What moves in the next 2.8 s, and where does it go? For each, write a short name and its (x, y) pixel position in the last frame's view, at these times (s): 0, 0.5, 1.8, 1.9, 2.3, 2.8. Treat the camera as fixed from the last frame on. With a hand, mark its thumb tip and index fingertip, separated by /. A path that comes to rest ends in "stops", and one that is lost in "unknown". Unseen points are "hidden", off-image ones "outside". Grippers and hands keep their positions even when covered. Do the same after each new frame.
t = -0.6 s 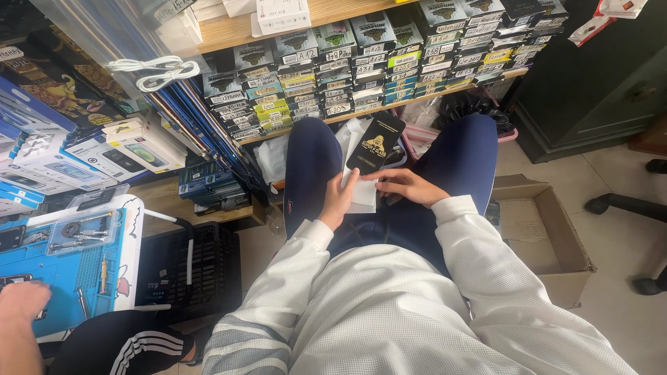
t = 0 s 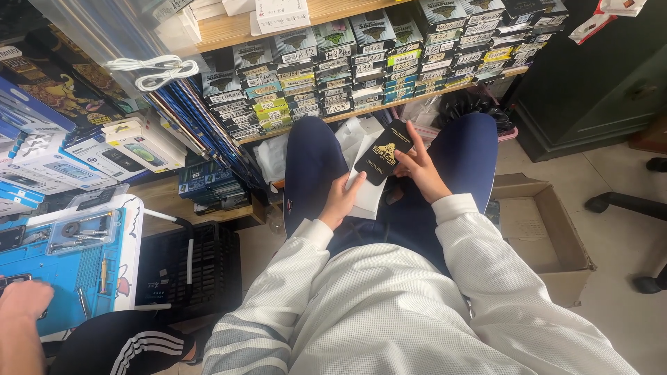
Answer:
right hand: (397, 153)/(408, 125) (376, 180)/(366, 161) (400, 149)/(412, 122) (397, 152)/(410, 124) (374, 181)/(363, 167) (390, 158)/(392, 132)

